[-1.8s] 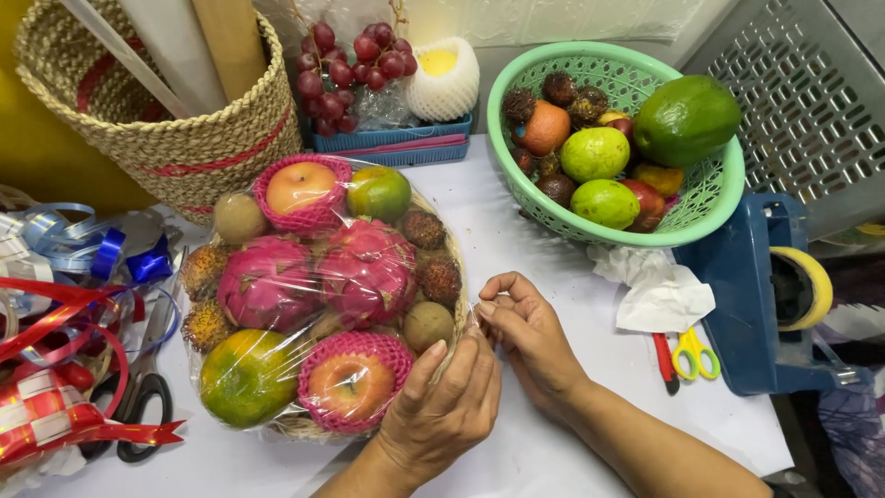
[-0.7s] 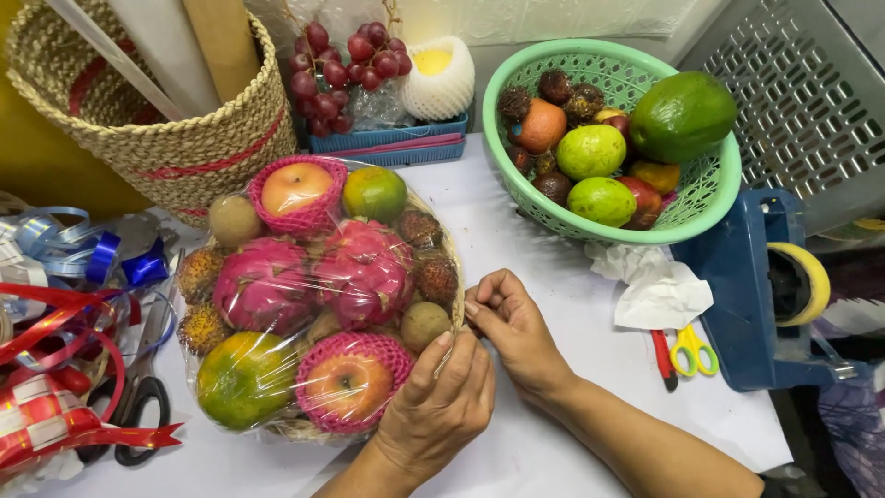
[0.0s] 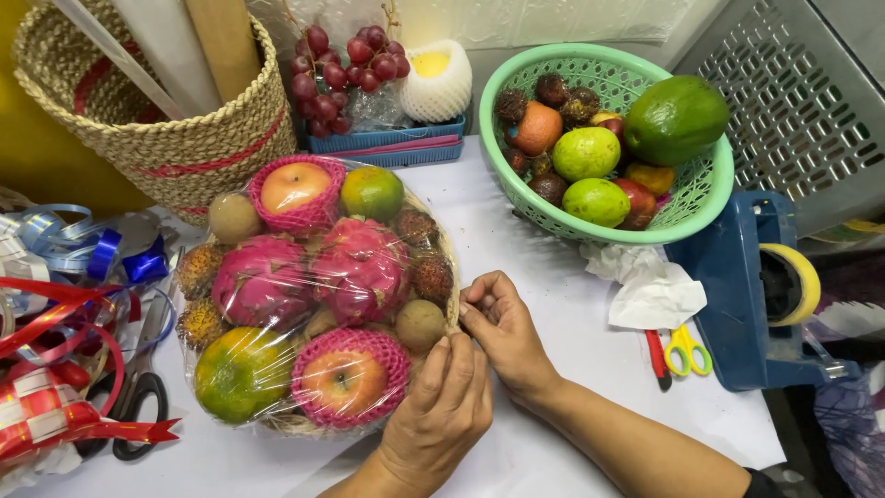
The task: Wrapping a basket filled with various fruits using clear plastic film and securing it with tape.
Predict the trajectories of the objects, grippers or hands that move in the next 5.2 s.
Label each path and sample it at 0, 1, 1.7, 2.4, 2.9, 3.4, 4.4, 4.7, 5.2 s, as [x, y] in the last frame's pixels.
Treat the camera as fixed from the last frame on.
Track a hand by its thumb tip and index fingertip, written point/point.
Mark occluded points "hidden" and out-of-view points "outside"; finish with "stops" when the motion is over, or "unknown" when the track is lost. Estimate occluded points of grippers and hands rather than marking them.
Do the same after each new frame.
left hand: [477, 367]/[469, 338] [461, 391]/[461, 334] [459, 396]/[459, 343] [454, 402]/[460, 345] [461, 401]/[466, 337] [459, 399]/[454, 343] [451, 398]/[458, 344] [447, 397]/[455, 344] [441, 398]/[452, 343]
right hand: [461, 310]/[473, 300] [461, 316]/[459, 316] [458, 317]/[458, 324] [484, 301]/[472, 295] [478, 293]/[466, 284] [848, 338]/[852, 345] [848, 352]/[847, 370] [842, 375]/[836, 405] [839, 384]/[835, 387]

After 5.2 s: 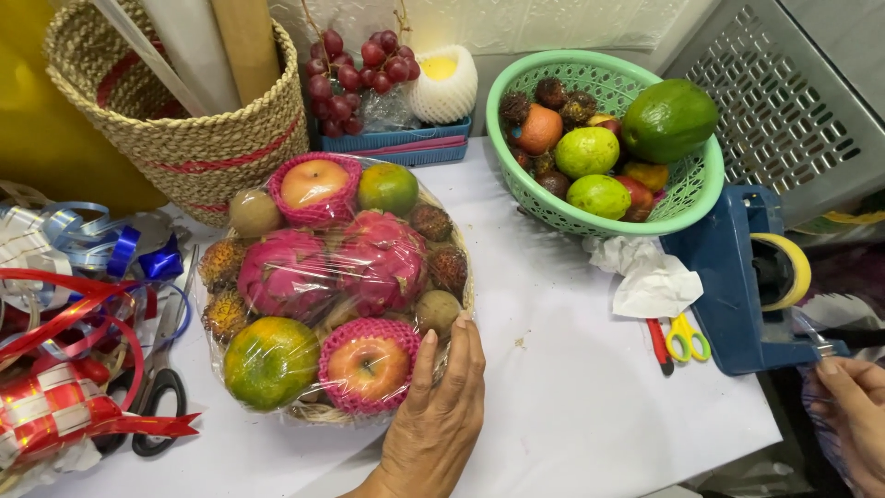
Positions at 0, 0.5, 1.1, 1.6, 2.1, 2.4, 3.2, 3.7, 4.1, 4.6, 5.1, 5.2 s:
strip of clear tape: [812, 335] [812, 335] [808, 368] [536, 334] [484, 283] [473, 278] [472, 282] [473, 282] [471, 282] [473, 283] hidden hidden
right hand: [827, 364]/[823, 367] [822, 363]/[812, 370] [792, 378]/[796, 386] [551, 339]/[537, 324] [493, 315]/[484, 244] [480, 313]/[473, 240] [472, 311]/[475, 253] [480, 305]/[476, 253] [474, 308]/[472, 248] [475, 295]/[474, 243] [476, 299]/[479, 314] [471, 302]/[477, 316]

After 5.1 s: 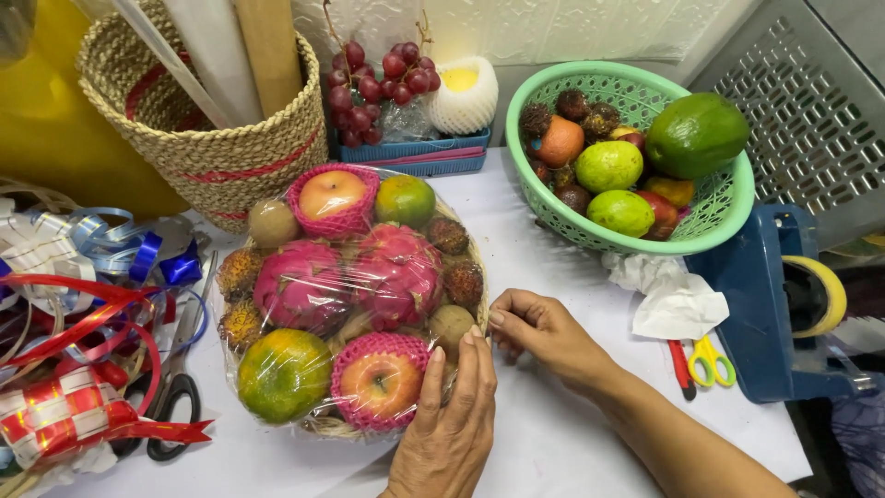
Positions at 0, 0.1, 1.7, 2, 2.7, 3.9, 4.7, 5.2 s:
left hand: [481, 399]/[484, 342] [480, 401]/[484, 342] outside/[652, 497] unknown
right hand: [490, 314]/[492, 330] [484, 317]/[489, 332] [499, 294]/[487, 313] [499, 297]/[478, 315] [512, 295]/[491, 301] [541, 246]/[443, 230] [519, 303]/[519, 296] [505, 306]/[500, 303]

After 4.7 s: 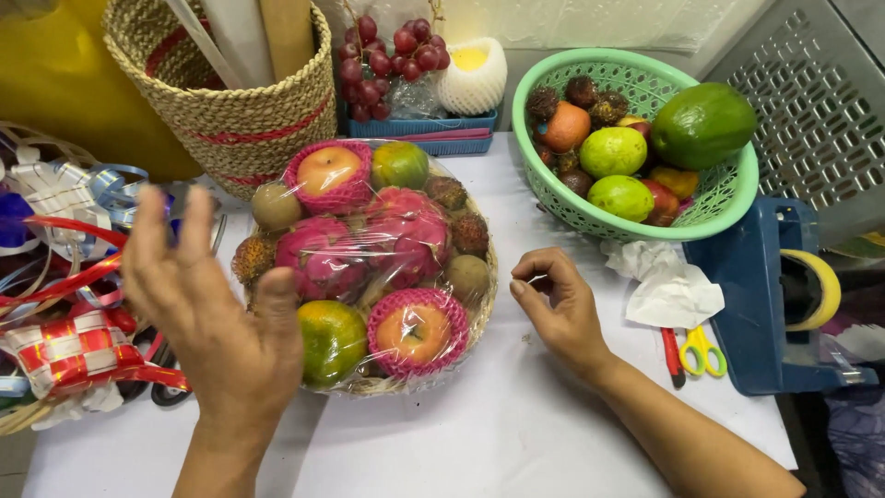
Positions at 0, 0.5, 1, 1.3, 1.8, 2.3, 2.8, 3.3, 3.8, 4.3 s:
left hand: [287, 278]/[214, 193] [458, 315]/[472, 242] [447, 316]/[471, 256] [460, 329]/[481, 277] [462, 332]/[480, 278] [460, 333]/[475, 281] [477, 343]/[487, 295] [508, 374]/[522, 327] [479, 391]/[496, 331] [478, 392]/[499, 325]
right hand: [517, 282]/[517, 276] [504, 285]/[499, 281] [512, 288]/[508, 293] [506, 306]/[508, 317] [484, 324]/[503, 341] [498, 334]/[509, 358] [501, 336]/[501, 354] [501, 318]/[497, 326] [489, 319]/[485, 327] [487, 317]/[488, 329]

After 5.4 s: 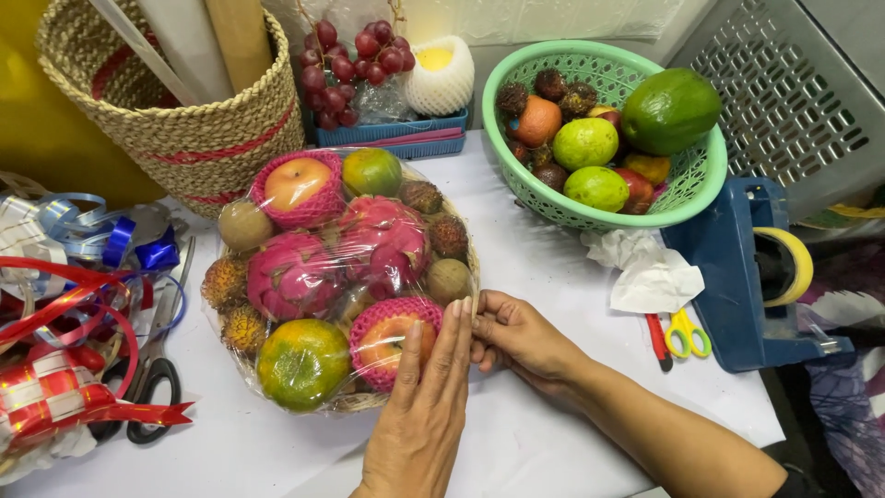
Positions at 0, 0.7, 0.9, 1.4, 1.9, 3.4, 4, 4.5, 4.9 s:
right hand: [467, 318]/[462, 321] [466, 319]/[467, 325] [468, 318]/[464, 324] [467, 324]/[460, 323] [625, 303]/[615, 299] [839, 350]/[836, 362] [828, 359]/[821, 363] [826, 362]/[827, 364] [814, 365]/[816, 365]

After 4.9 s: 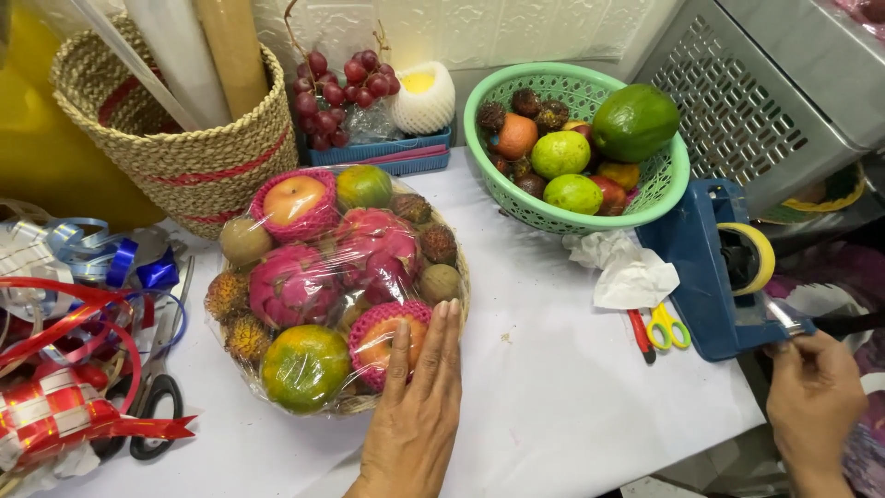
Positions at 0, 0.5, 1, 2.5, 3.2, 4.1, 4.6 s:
strip of clear tape: [791, 331] [652, 329] [484, 306] [470, 293] [472, 289] [469, 287] hidden
right hand: [782, 345]/[784, 345] [667, 332]/[663, 327] [493, 332]/[488, 280] [469, 323]/[478, 262] [471, 316]/[491, 247] [470, 310]/[479, 237] [477, 320]/[478, 258]

